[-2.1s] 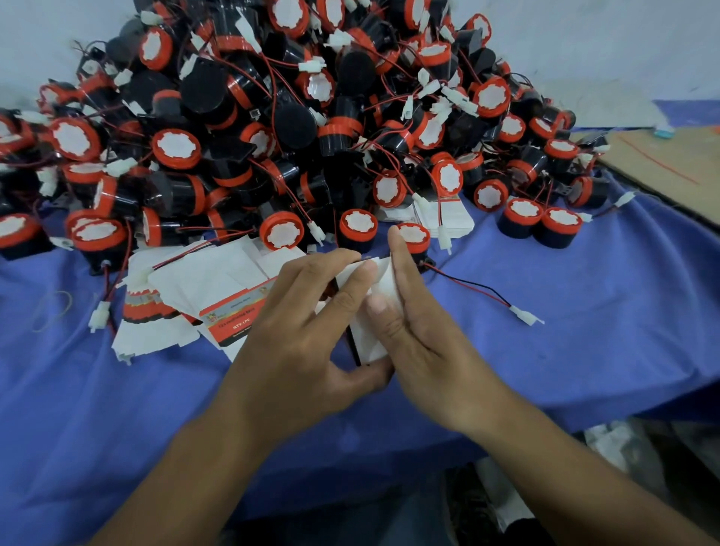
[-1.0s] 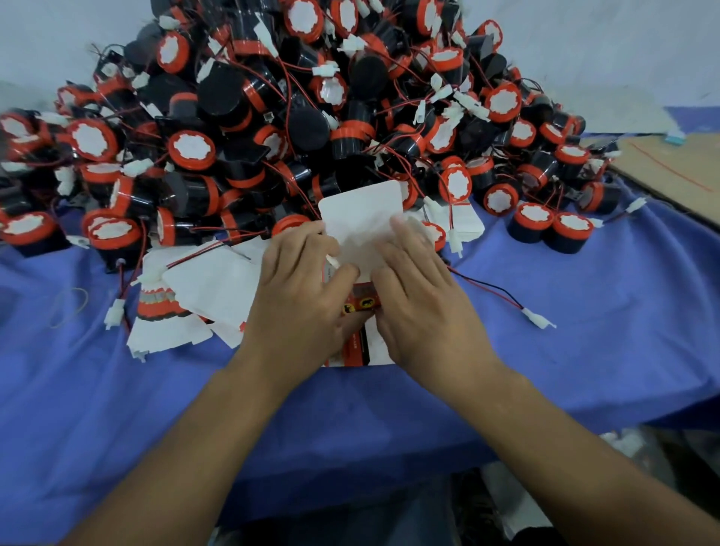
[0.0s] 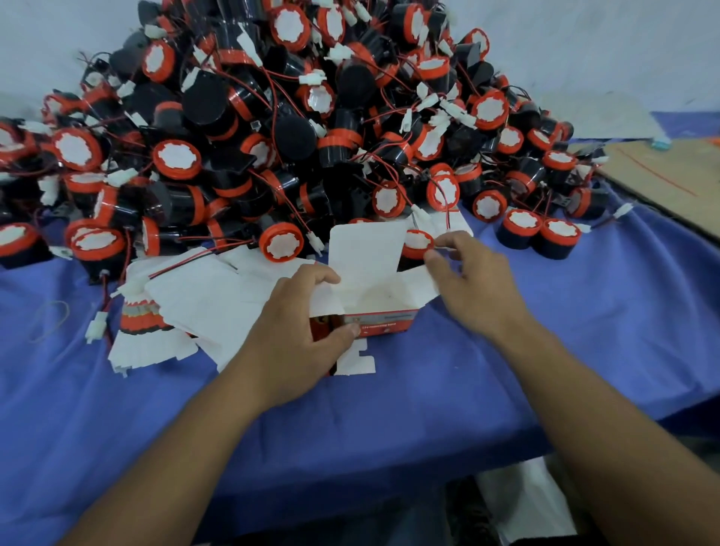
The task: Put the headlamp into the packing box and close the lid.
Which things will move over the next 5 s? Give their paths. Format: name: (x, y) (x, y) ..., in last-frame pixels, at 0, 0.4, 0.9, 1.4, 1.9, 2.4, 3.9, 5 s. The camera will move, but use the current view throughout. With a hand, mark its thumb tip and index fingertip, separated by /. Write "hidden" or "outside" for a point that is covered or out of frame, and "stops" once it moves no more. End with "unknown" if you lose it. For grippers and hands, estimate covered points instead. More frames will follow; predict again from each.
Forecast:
red and white packing box: (374, 306) (365, 308) (368, 322) (362, 317) (378, 314) (379, 316) (377, 323) (380, 314)
black and red headlamp: (416, 248) (412, 251) (374, 286) (357, 305) (370, 303) (371, 303) (364, 309) (369, 298)
left hand: (357, 325)/(341, 282) (347, 329)/(335, 275) (361, 334)/(353, 275) (357, 333)/(366, 283) (354, 333)/(367, 289) (356, 335)/(364, 294) (357, 335)/(363, 298) (350, 309)/(334, 256)
right hand: (429, 251)/(429, 247) (396, 268)/(408, 247) (381, 311)/(383, 280) (363, 315)/(366, 320) (467, 279)/(467, 290) (471, 263)/(472, 274) (401, 301)/(429, 327) (402, 296)/(397, 280)

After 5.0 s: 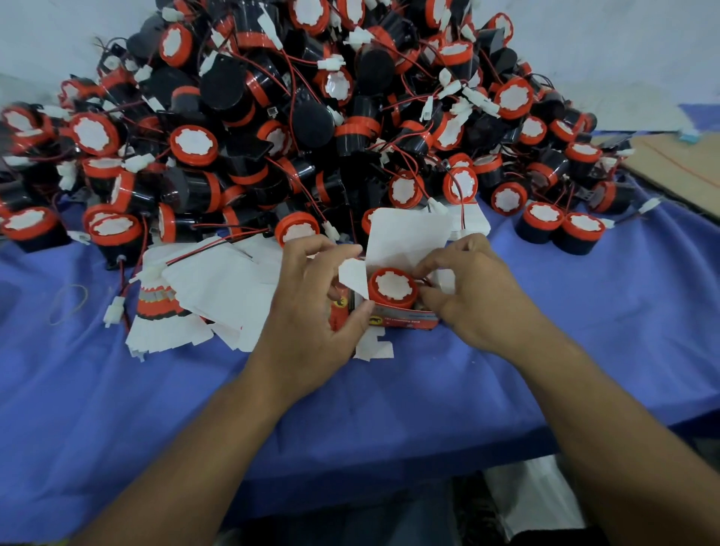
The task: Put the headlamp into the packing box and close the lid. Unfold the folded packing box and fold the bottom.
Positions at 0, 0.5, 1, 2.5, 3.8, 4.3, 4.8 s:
left hand: (367, 300)/(352, 246) (374, 302)/(379, 290) (377, 292)/(381, 290) (373, 303)/(387, 275) unknown
right hand: (419, 289)/(414, 272) (423, 252)/(438, 257) (428, 271)/(434, 249) (409, 304)/(390, 270) unknown

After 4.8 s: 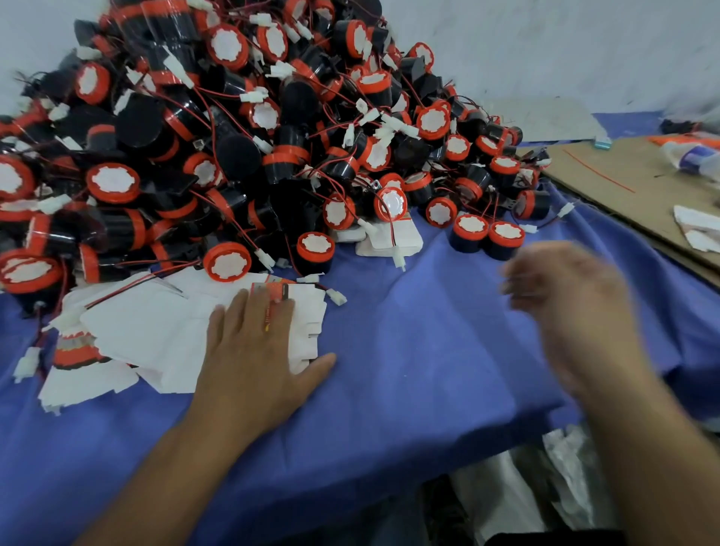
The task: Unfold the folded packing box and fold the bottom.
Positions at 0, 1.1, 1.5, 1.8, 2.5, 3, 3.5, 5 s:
red and white packing box: hidden (295, 318) (315, 311) (312, 307) (327, 322) (315, 311) (344, 326) (286, 321)

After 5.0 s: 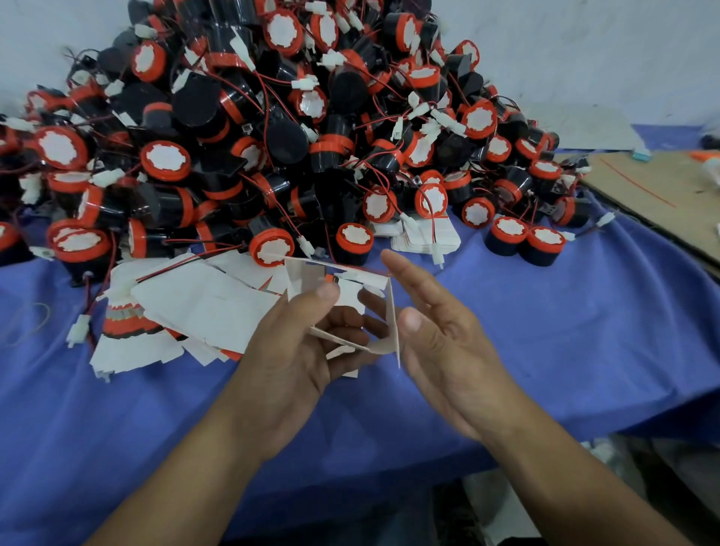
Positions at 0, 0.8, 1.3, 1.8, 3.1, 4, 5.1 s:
red and white packing box: (343, 307) (376, 336) (356, 332) (360, 320) (397, 331) (406, 367) (368, 325)
left hand: (331, 291)/(360, 300) (398, 353)/(363, 272) (353, 314)/(365, 299) (349, 310)/(359, 279) (368, 321)/(380, 288) (426, 370)/(416, 294) (411, 360)/(356, 268)
right hand: (387, 306)/(375, 256) (373, 318)/(375, 296) (375, 324)/(365, 292) (398, 302)/(373, 270) (411, 314)/(399, 264) (425, 267)/(392, 293) (392, 292)/(362, 259)

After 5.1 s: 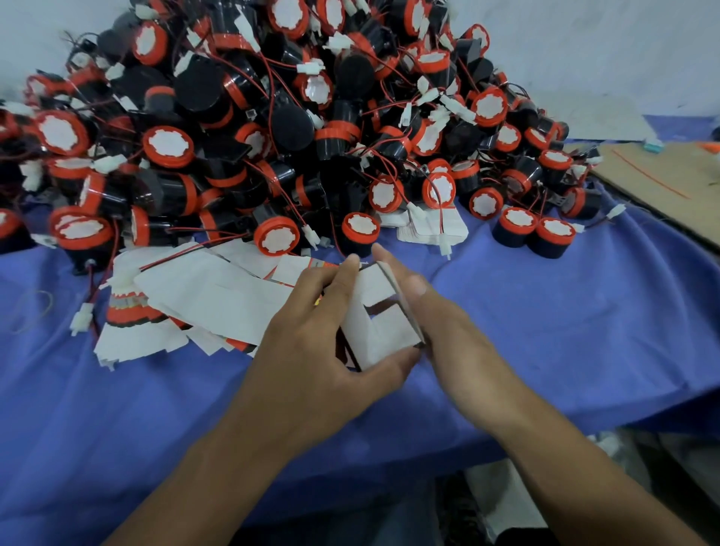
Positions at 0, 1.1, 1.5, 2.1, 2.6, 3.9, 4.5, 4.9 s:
red and white packing box: (377, 315) (399, 323) (396, 323) stops
left hand: (421, 351)/(364, 257) (414, 353)/(365, 278) (416, 353)/(370, 277) (420, 350)/(363, 276) (409, 341)/(363, 276) (427, 340)/(365, 271) (422, 343)/(369, 273) (418, 349)/(366, 271)
right hand: (403, 282)/(370, 248) (395, 313)/(373, 269) (400, 314)/(381, 263) (403, 312)/(388, 260) (399, 318)/(391, 258) (403, 306)/(390, 248) (396, 317)/(385, 254) (405, 307)/(389, 255)

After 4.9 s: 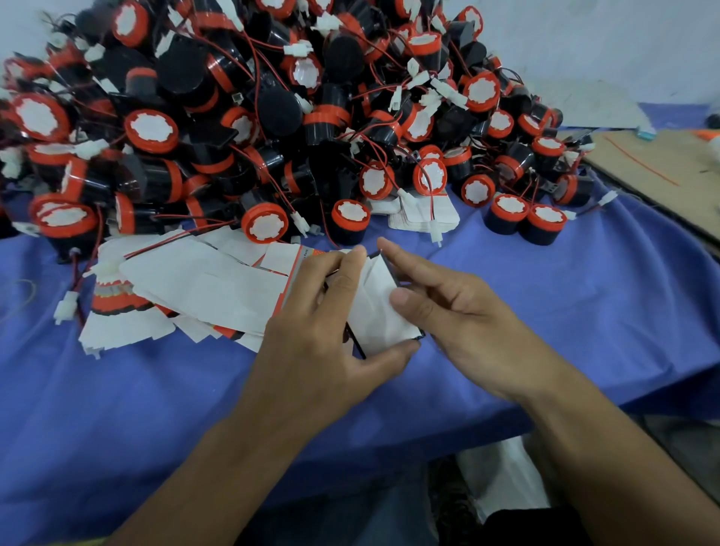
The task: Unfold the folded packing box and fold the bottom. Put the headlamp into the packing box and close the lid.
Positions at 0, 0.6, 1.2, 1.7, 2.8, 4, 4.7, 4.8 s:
red and white packing box: (378, 306) (374, 302) (381, 316) (358, 300) (337, 307) (350, 312) stops
black and red headlamp: (349, 220) (349, 220) (349, 220) (349, 220) (483, 167) (364, 293) (370, 292) (372, 293)
left hand: (406, 334)/(353, 256) (360, 336)/(349, 264) (373, 336)/(348, 320) (341, 331)/(319, 297) (310, 341)/(298, 295) (332, 324)/(324, 283) (327, 277)/(322, 248) (325, 271)/(316, 247)
right hand: (392, 292)/(376, 240) (384, 342)/(365, 276) (380, 347)/(406, 321) (417, 224)/(408, 237) (505, 172)/(506, 166) (376, 301)/(369, 306) (373, 294)/(364, 284) (369, 297)/(354, 254)

